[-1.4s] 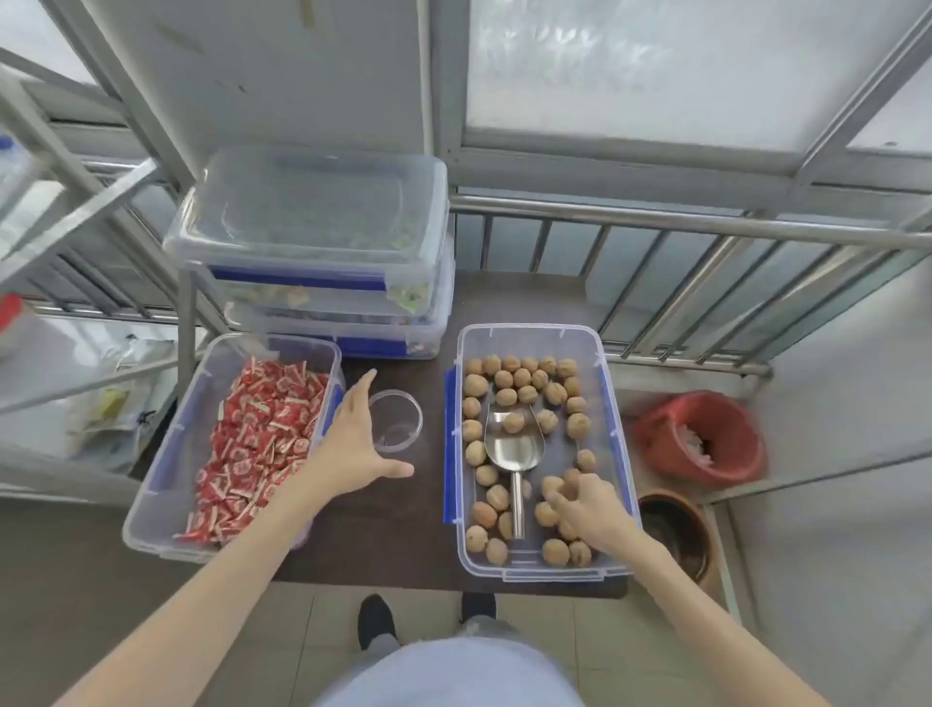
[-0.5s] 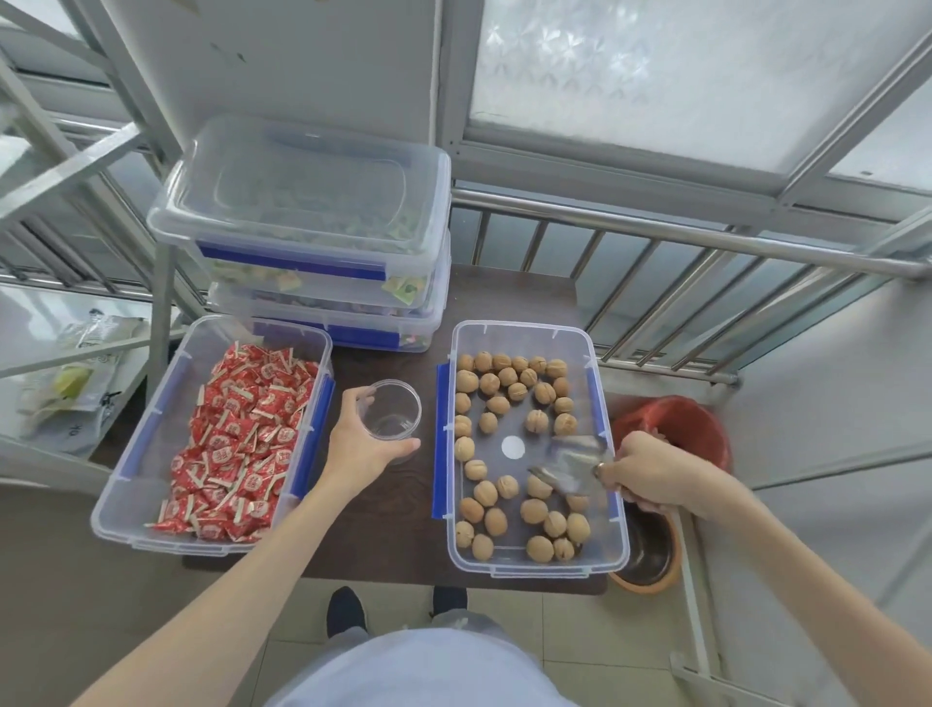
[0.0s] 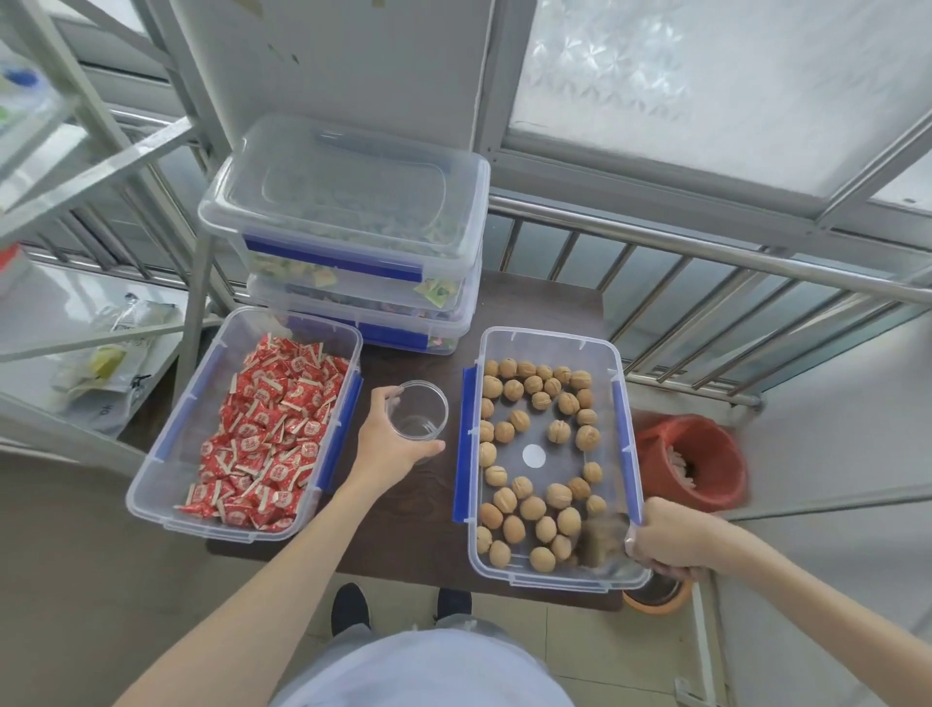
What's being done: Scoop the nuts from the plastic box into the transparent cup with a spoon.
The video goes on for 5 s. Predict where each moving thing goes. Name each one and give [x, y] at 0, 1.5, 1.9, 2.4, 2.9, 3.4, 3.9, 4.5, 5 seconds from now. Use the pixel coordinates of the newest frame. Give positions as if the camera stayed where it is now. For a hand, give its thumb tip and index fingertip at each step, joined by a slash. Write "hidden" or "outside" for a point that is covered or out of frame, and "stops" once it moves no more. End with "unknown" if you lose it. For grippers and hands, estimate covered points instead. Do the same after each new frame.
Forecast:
transparent plastic cup: [418, 413] [451, 413] [465, 418] [453, 420] [449, 421] [448, 422] [448, 422] [455, 413] [456, 413]
metal scoop: [607, 542] [541, 422] [516, 415] [571, 479] [567, 543] [518, 465] [524, 433] [530, 430] [509, 404]
left hand: [442, 444]/[406, 389] [468, 454]/[457, 386] [479, 458]/[472, 388] [479, 455]/[452, 392] [482, 458]/[446, 392] [480, 458]/[440, 392] [481, 453]/[440, 392] [483, 452]/[461, 383] [486, 454]/[460, 384]
right hand: [640, 547]/[653, 563] [578, 457]/[568, 479] [555, 416]/[576, 435] [609, 485]/[633, 510] [598, 548]/[613, 548] [522, 486]/[519, 510] [534, 463]/[526, 489] [576, 463]/[576, 495] [543, 391]/[568, 411]

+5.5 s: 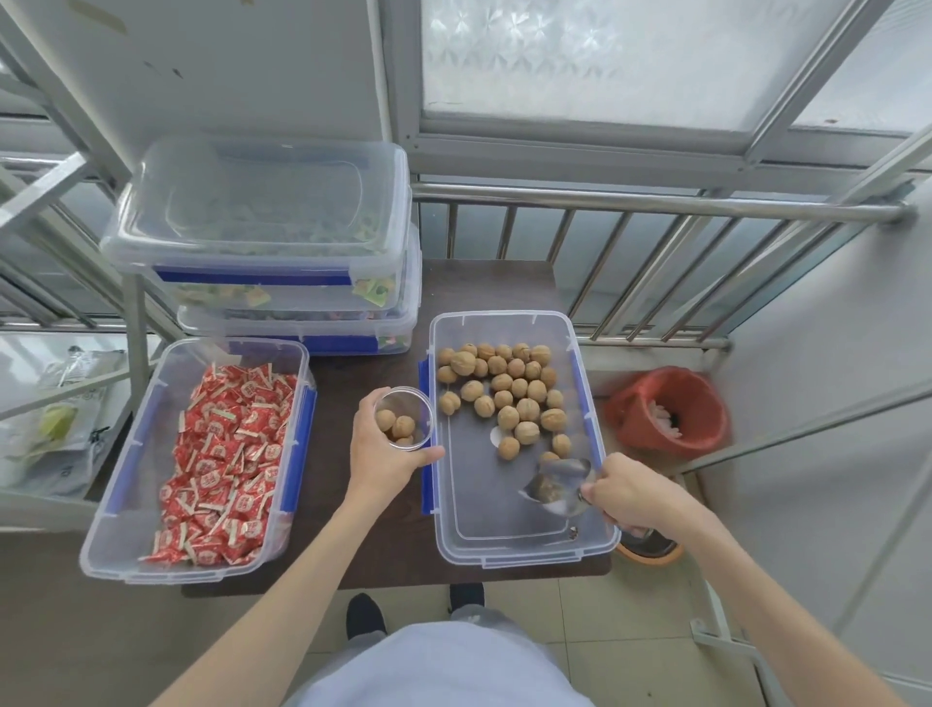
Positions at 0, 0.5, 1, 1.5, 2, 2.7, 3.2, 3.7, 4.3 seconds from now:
metal scoop: [559, 485] [494, 415] [482, 409] [497, 408] [442, 405] [519, 408] [488, 457] [476, 403] [483, 402]
right hand: [591, 489]/[603, 504] [506, 435]/[517, 454] [501, 437]/[497, 451] [534, 440]/[527, 454] [475, 394]/[496, 407] [559, 406]/[581, 426] [520, 469]/[536, 494] [489, 429]/[484, 448] [526, 433]/[519, 463]

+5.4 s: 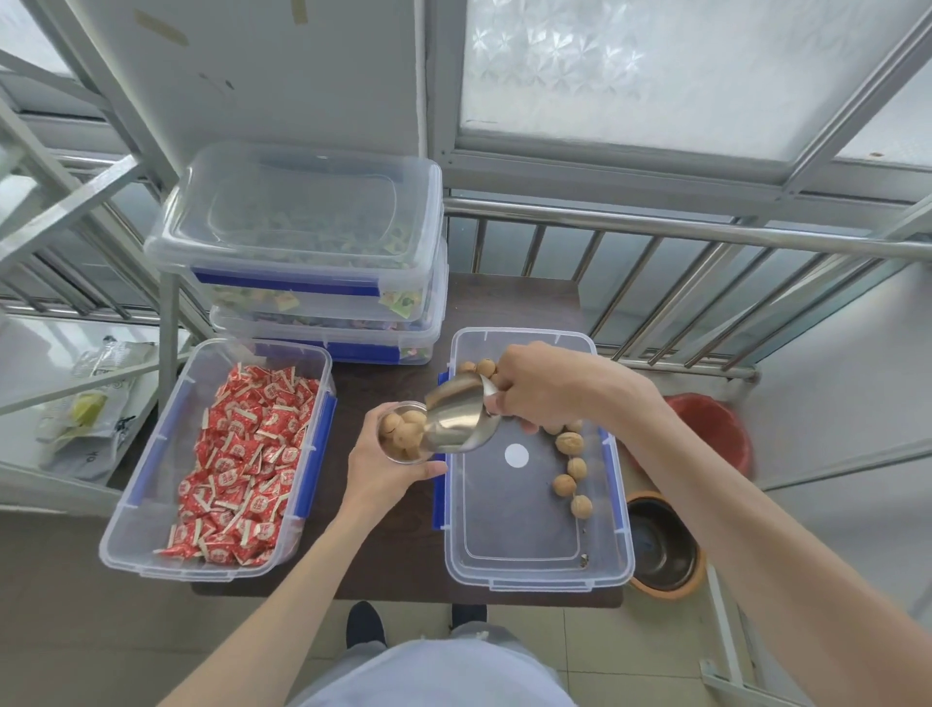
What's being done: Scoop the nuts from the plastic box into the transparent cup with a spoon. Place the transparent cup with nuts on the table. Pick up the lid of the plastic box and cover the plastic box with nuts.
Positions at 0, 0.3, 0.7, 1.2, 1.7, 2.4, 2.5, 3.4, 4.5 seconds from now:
transparent plastic cup: [406, 433] [400, 426] [402, 433] [390, 450] stops
metal scoop: [460, 415] [491, 399] [550, 457] [502, 449] stops
clear plastic box lid: [299, 208] [299, 208] [299, 208] [299, 208] [299, 208] [307, 206] [337, 206] [543, 449] [534, 455]
left hand: [447, 470]/[411, 409] [440, 460]/[398, 402] [440, 465]/[398, 408] [433, 477]/[383, 422] [288, 372]/[220, 331] [186, 209]/[154, 207] [215, 236]/[183, 227] [644, 579]/[639, 584] [464, 488]/[440, 444]
right hand: [497, 394]/[518, 414] [538, 393]/[571, 426] [580, 483]/[575, 513] [517, 481]/[520, 495] [484, 321]/[482, 331] [427, 245]/[439, 242] [474, 239]/[484, 235] [528, 331]/[537, 317] [593, 421]/[607, 414]

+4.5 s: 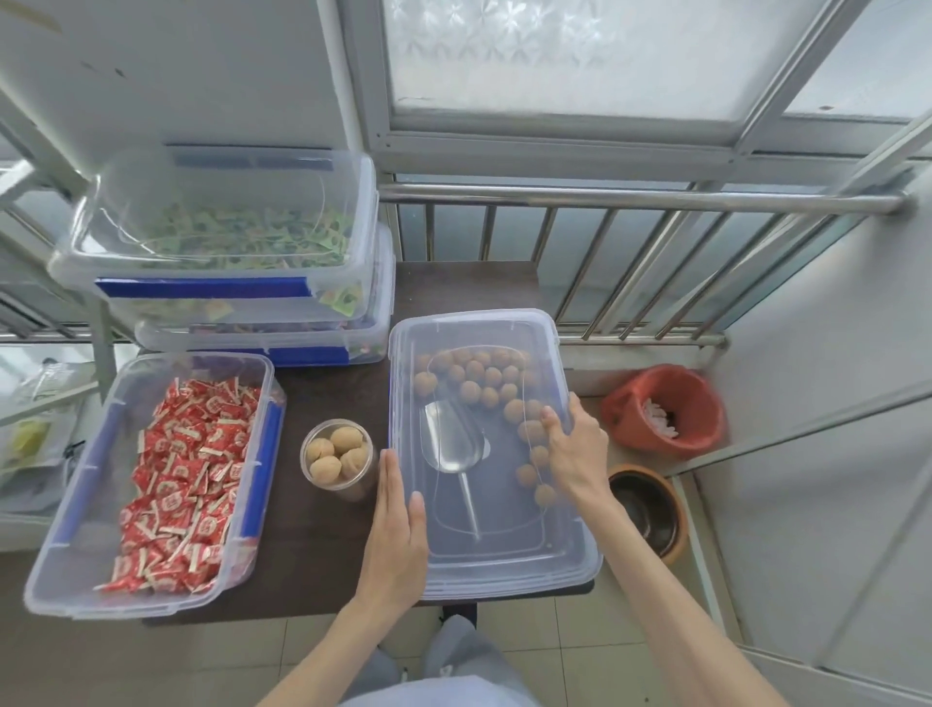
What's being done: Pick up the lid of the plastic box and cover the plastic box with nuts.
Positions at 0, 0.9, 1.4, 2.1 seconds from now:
left hand: [416, 491]/[389, 447] [422, 485]/[393, 437] [435, 446]/[383, 441] [437, 460]/[387, 447]
right hand: [549, 408]/[565, 398] [557, 411]/[575, 396] [560, 417]/[584, 422] [557, 420]/[576, 420]

